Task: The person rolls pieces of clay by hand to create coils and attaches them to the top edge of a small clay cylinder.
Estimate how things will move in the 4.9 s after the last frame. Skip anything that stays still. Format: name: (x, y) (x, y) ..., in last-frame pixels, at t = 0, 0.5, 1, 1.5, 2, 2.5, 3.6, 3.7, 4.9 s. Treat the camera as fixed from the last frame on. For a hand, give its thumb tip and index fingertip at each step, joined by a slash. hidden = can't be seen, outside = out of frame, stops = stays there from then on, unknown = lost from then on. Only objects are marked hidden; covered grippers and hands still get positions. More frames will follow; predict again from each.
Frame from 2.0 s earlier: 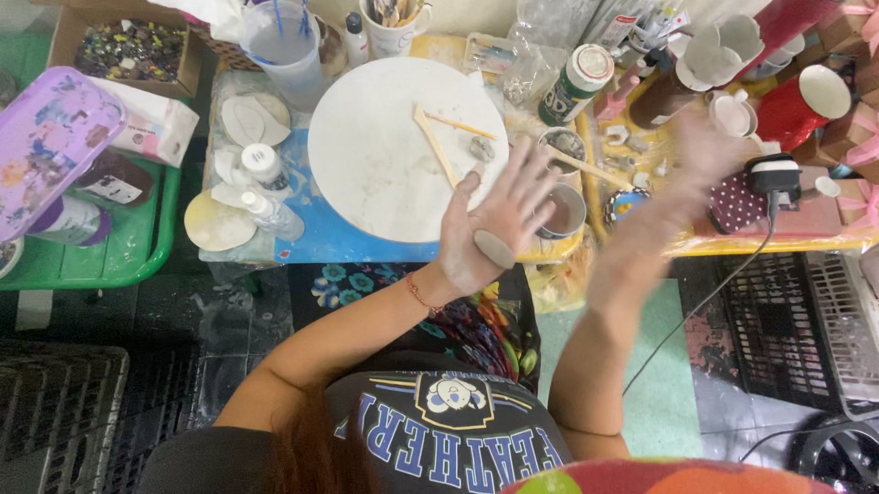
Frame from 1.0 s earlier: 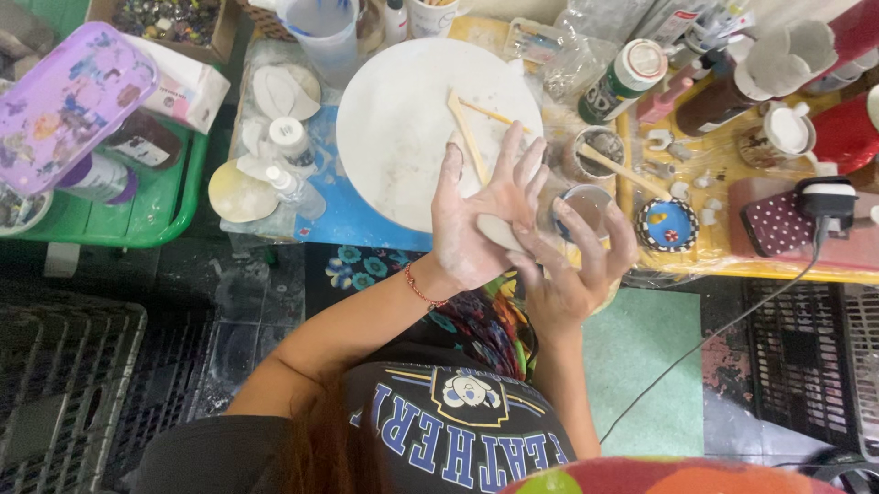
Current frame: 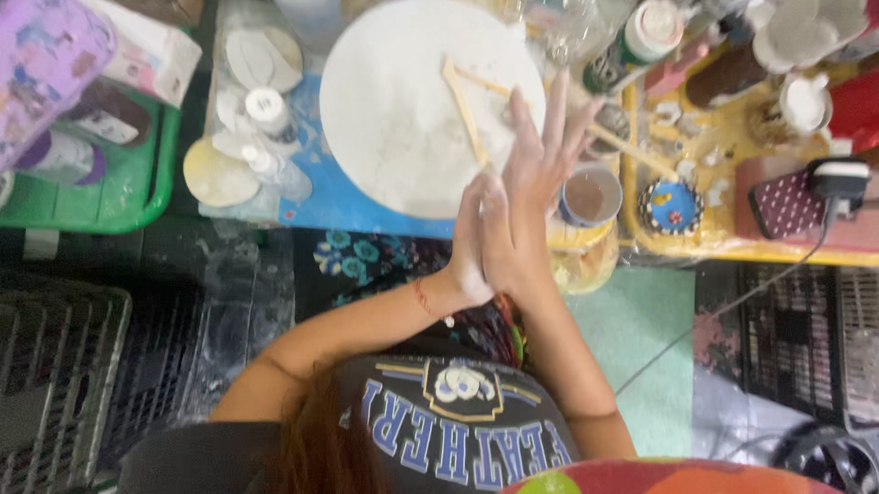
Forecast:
flattened oval piece of grey clay: (502, 242) (502, 241) (501, 240) (509, 244) (490, 257) (479, 253) (500, 256) (517, 248) (494, 252)
left hand: (483, 175)/(527, 157) (478, 155)/(542, 122) (481, 140)/(543, 108) (487, 152)/(547, 128) (471, 158)/(551, 142) (459, 157)/(539, 142) (431, 154)/(516, 120) (434, 152)/(517, 117) (469, 158)/(523, 118)
right hand: (503, 181)/(527, 101) (620, 189)/(648, 128) (650, 210)/(658, 109) (577, 168)/(612, 89) (541, 167)/(621, 90) (512, 143)/(559, 83) (525, 259)/(536, 253) (544, 256)/(557, 251) (573, 222)/(585, 114)

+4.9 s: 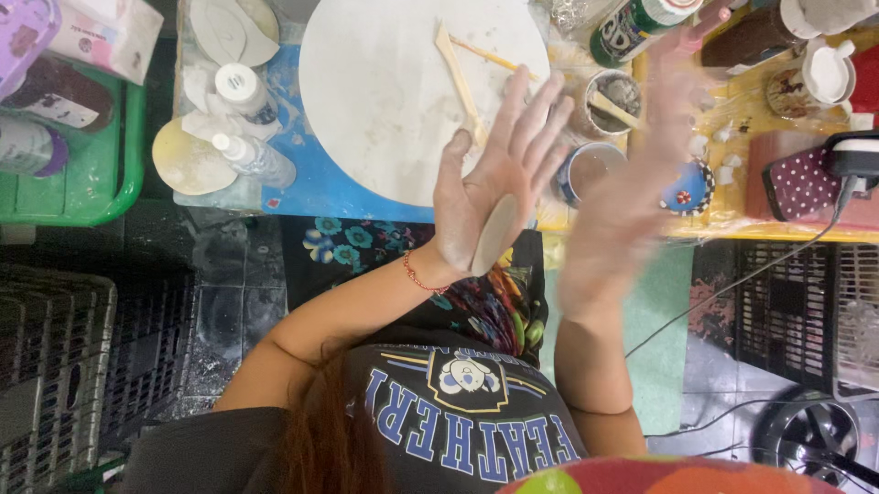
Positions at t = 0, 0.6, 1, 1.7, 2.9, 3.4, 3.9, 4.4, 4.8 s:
flattened oval piece of grey clay: (493, 235) (487, 242) (497, 248) (489, 246) hidden hidden (497, 219) (505, 222) (556, 226)
left hand: (464, 133)/(524, 84) (457, 137)/(530, 91) (461, 141)/(554, 118) (462, 125)/(539, 101) (478, 119)/(557, 85) (455, 123)/(527, 57) (444, 114)/(511, 43) (456, 145)/(519, 74) (502, 153)/(571, 113)
right hand: (583, 213)/(597, 83) (596, 158)/(623, 77) (574, 126)/(623, 50) (537, 117)/(614, 51) (508, 164)/(556, 90) (496, 181)/(561, 107) (465, 275)/(529, 213) (537, 241)/(538, 241) (621, 226)/(595, 215)

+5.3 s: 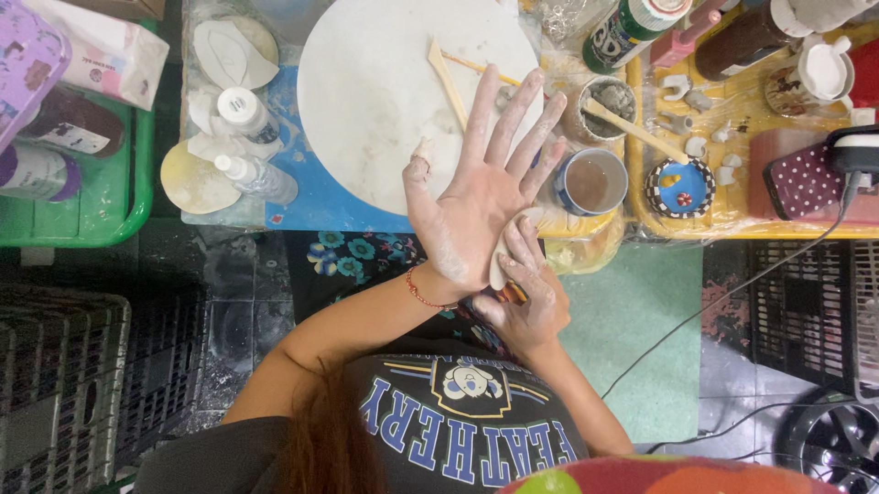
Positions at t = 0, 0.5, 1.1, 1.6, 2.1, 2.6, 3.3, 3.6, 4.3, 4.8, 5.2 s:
flattened oval piece of grey clay: (507, 250) hidden hidden (500, 267) (489, 257) (493, 237) (489, 249) (456, 257) (465, 285) (510, 252) (524, 231)
left hand: (418, 146)/(498, 64) (431, 153)/(506, 76) (440, 147)/(532, 118) (435, 153)/(529, 91) (412, 146)/(499, 74) (408, 162)/(448, 73) (509, 172)/(561, 162) (506, 166)/(564, 156) (502, 156)/(560, 130) (503, 157)/(566, 133) (494, 178)/(570, 164)
right hand: (484, 293)/(514, 249) (566, 191)/(626, 138) (552, 197)/(578, 120) (647, 230)/(695, 108) (619, 203)/(614, 149) (523, 234)/(525, 228) (498, 246)/(504, 227) (448, 303)/(460, 267) (473, 177)/(467, 110) (577, 155)/(522, 77) (594, 108)/(565, 58)

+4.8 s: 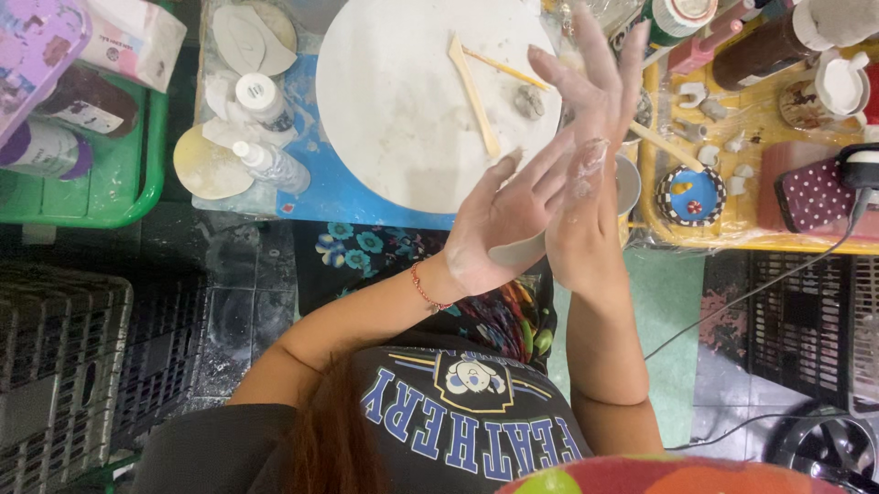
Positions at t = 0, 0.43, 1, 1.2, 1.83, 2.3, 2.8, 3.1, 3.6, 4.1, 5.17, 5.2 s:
flattened oval piece of grey clay: (521, 250) (535, 229) (545, 214) (547, 208) (513, 252) (486, 285) (501, 255) (514, 245) (551, 234) (543, 220) hidden hidden
left hand: (516, 154)/(579, 132) (507, 175)/(582, 164) (494, 180)/(568, 166) (488, 180)/(556, 162) (472, 154)/(525, 109) (502, 170)/(554, 132) (501, 161)/(554, 144) (520, 175)/(564, 164) (552, 227)/(577, 184) (518, 203)/(545, 145) (499, 182)/(563, 123) (497, 184)/(560, 124)
right hand: (598, 154)/(543, 73) (614, 107)/(585, 55) (730, 103)/(702, 33) (755, 174)/(816, 82) (755, 191)/(723, 77) (479, 185)/(527, 90) (513, 174)/(575, 85) (562, 161)/(594, 75) (630, 164)/(639, 90) (583, 211)/(589, 183) (489, 224)/(558, 143) (488, 214)/(556, 136)

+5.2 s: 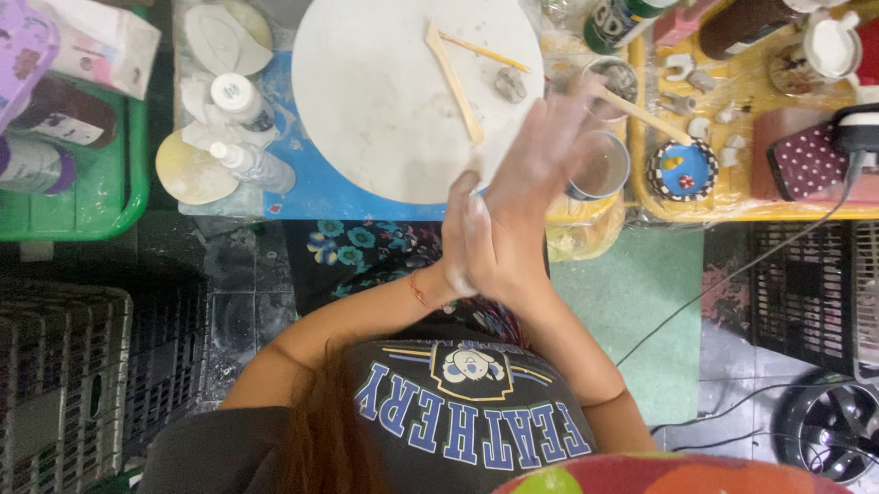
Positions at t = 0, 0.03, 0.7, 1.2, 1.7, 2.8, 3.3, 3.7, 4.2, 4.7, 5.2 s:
flattened oval piece of grey clay: hidden hidden hidden (490, 257) (492, 257) (496, 237) (502, 261) (501, 249) (498, 239) (495, 250) (478, 242)
left hand: (484, 172)/(546, 110) (482, 174)/(544, 111) (474, 171)/(519, 153) (474, 183)/(531, 175) (461, 169)/(544, 164) (477, 168)/(541, 129) (467, 191)/(536, 146) (472, 158)/(545, 143) (483, 155)/(554, 130) (444, 187)/(490, 92) (498, 131)/(559, 103)
right hand: (477, 215)/(543, 131) (476, 205)/(540, 123) (505, 150)/(576, 74) (526, 137)/(570, 69) (514, 128)/(581, 60) (610, 171)/(583, 111) (515, 258)/(534, 232) (534, 240)/(544, 226) (483, 287)/(500, 271) (496, 254)/(516, 213) (487, 242)/(507, 220)

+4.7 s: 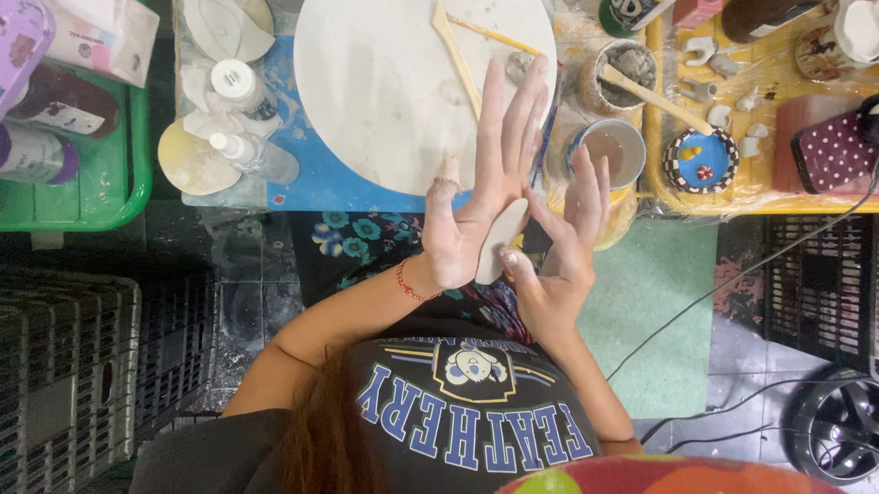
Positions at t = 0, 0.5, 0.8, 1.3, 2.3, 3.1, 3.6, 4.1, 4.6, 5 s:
flattened oval piece of grey clay: (501, 240) (483, 231) (468, 214) (456, 223) (428, 244) hidden hidden hidden (446, 125) (420, 112)
left hand: (446, 174)/(499, 68) (508, 112)/(574, 81) (505, 116)/(554, 84) (490, 131)/(508, 49) (432, 93)/(446, 6) (392, 66)/outside (427, 63)/outside (398, 41)/outside (457, 76)/(477, 25) (438, 129)/(446, 60)
right hand: (502, 243)/(525, 201) (493, 231)/(515, 208) (527, 195)/(553, 135) (416, 158)/(438, 35) (369, 128)/(391, 22) (285, 126)/outside (384, 107)/outside (319, 109)/outside (378, 17)/outside outside

